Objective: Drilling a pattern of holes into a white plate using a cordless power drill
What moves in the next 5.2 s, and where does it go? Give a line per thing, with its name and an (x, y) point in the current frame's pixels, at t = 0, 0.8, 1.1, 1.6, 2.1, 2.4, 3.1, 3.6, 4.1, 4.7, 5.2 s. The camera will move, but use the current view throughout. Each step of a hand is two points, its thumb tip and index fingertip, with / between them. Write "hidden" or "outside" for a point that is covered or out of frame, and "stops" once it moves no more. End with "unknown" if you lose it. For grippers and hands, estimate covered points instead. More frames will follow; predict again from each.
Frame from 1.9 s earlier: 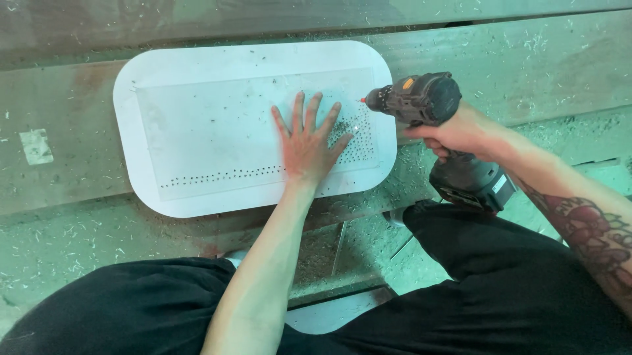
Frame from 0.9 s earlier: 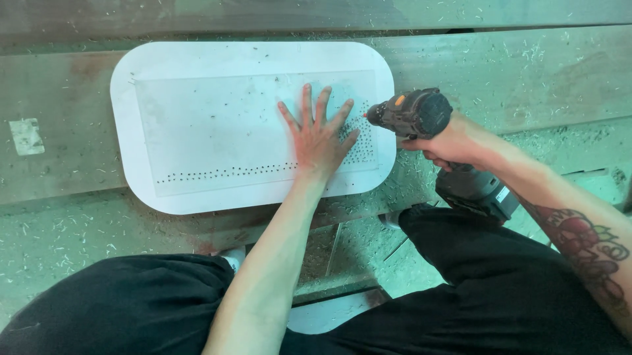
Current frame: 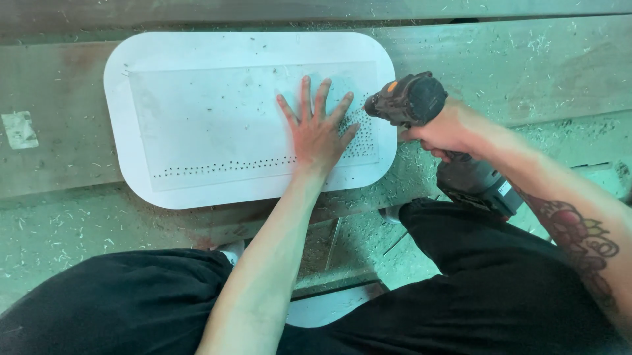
black cordless drill: (431, 119) (432, 117) (429, 119) (433, 119) (431, 122) (432, 123) (432, 126) (458, 96) (445, 111) (435, 120) (495, 85)
left hand: (358, 125)/(352, 97) (359, 125)/(351, 98) (358, 125)/(351, 98) (359, 125)/(352, 98) (357, 124)/(351, 98) (357, 125)/(351, 98) (358, 123)/(351, 96) (381, 159)/(359, 164) (357, 125)/(348, 96) (352, 121)/(342, 93) (391, 186)/(379, 177)
right hand: (403, 129)/(419, 138) (409, 128)/(420, 134) (406, 133)/(419, 141) (411, 132)/(420, 137) (407, 135)/(416, 139) (401, 129)/(416, 137) (398, 133)/(413, 140) (414, 101)/(419, 105) (404, 124)/(410, 130) (398, 135)/(412, 137) (443, 68)/(454, 98)

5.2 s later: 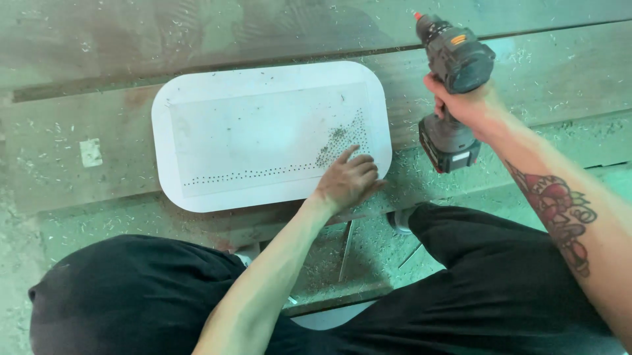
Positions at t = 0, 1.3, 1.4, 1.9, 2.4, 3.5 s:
black cordless drill: (455, 79) (454, 61) stops
clear plastic template sheet: (272, 139) (273, 120) (270, 120) (266, 121) (287, 15) (284, 92)
left hand: (386, 185)/(376, 177) (208, 137)/(172, 129) (201, 134)/(167, 129) (149, 121)/(154, 128) (85, 1)/(102, 6) (172, 74)/(161, 67)
right hand: (419, 71)/(435, 97) (427, 96)/(433, 105) (375, 119)/(384, 118) (368, 123)/(376, 119) (430, 73)/(421, 49) (374, 117)/(386, 111)

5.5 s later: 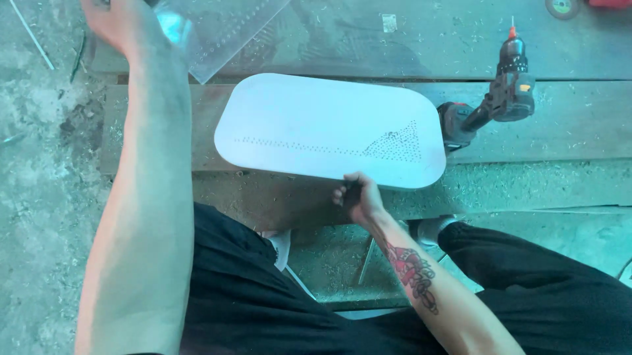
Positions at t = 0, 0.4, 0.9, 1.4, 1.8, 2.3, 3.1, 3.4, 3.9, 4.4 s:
clear plastic template sheet: hidden (253, 46) (310, 125) (321, 138) (322, 139) (323, 138) (326, 134) (327, 133) (327, 135) (322, 133)
right hand: (348, 173)/(349, 180) (352, 199)/(349, 203) (411, 160)/(405, 166) (408, 171)/(402, 171) (403, 170)/(399, 171) (405, 168)/(399, 169) (412, 173)/(411, 166) (418, 173)/(414, 159) (409, 174)/(414, 161) (395, 172)/(412, 171)

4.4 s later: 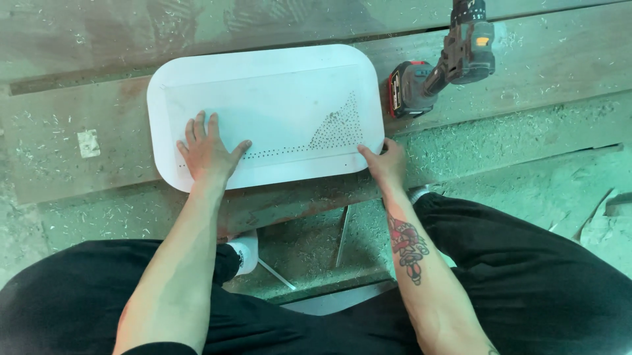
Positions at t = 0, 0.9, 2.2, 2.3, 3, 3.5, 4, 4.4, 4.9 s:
black cordless drill: (453, 65) (453, 65) (411, 90) (413, 93) (407, 104) (387, 108) (382, 110) stops
left hand: (249, 145)/(216, 118) (345, 162)/(348, 145) (334, 134)/(340, 119) (335, 135)/(340, 121) (335, 137)/(332, 123) (333, 134)/(322, 127) stops
right hand: (360, 148)/(380, 144) (425, 84)/(466, 80) (387, 104)/(408, 115) (388, 105)/(411, 119) (387, 118)/(402, 125) (369, 122)/(388, 127) (361, 122)/(384, 127) stops

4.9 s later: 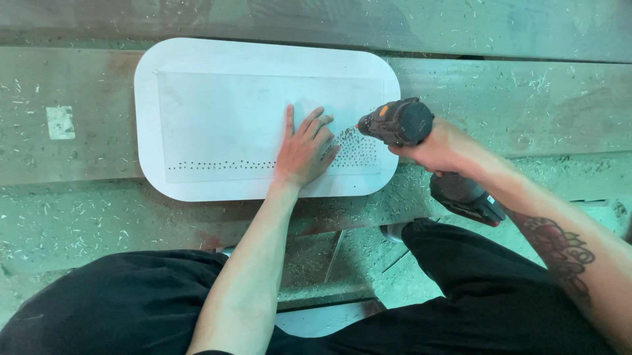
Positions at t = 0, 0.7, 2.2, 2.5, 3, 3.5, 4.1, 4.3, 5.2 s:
black cordless drill: (423, 138) (421, 137) (415, 130) (415, 130) (414, 133) (413, 132) (414, 132) (428, 126) (412, 139)
left hand: (338, 146)/(329, 138) (338, 145)/(329, 137) (340, 147)/(345, 136) (339, 146)/(346, 136) (340, 146)/(346, 136) (340, 147)/(346, 137) (335, 148)/(345, 133) (335, 148)/(346, 133) (337, 149)/(352, 132)

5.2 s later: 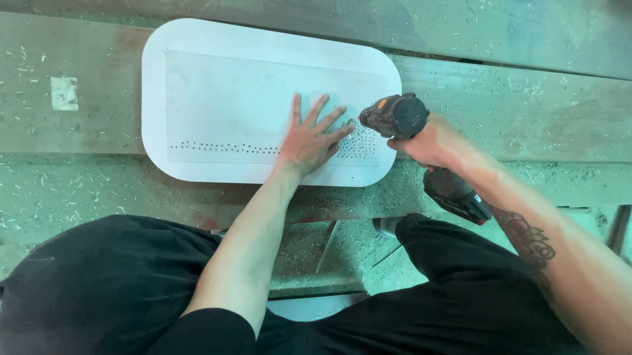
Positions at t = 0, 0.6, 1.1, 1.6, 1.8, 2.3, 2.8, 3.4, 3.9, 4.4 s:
black cordless drill: (416, 132) (419, 127) (420, 126) (419, 129) (419, 129) (418, 129) (419, 128) (484, 107) (459, 131) (444, 130)
left hand: (339, 141)/(355, 125) (339, 138)/(356, 124) (346, 140)/(354, 125) (346, 141)/(354, 126) (346, 140)/(355, 125) (344, 140)/(356, 124) (344, 142)/(354, 126) (359, 155)/(348, 125) (347, 135)/(344, 111) (356, 142)/(354, 115)
right hand: (383, 135)/(400, 146) (394, 134)/(408, 144) (397, 136)/(409, 144) (394, 136)/(407, 145) (394, 135)/(408, 146) (390, 135)/(402, 145) (389, 133)/(405, 144) (451, 108)/(442, 111) (422, 139)/(437, 149) (408, 137)/(430, 155)

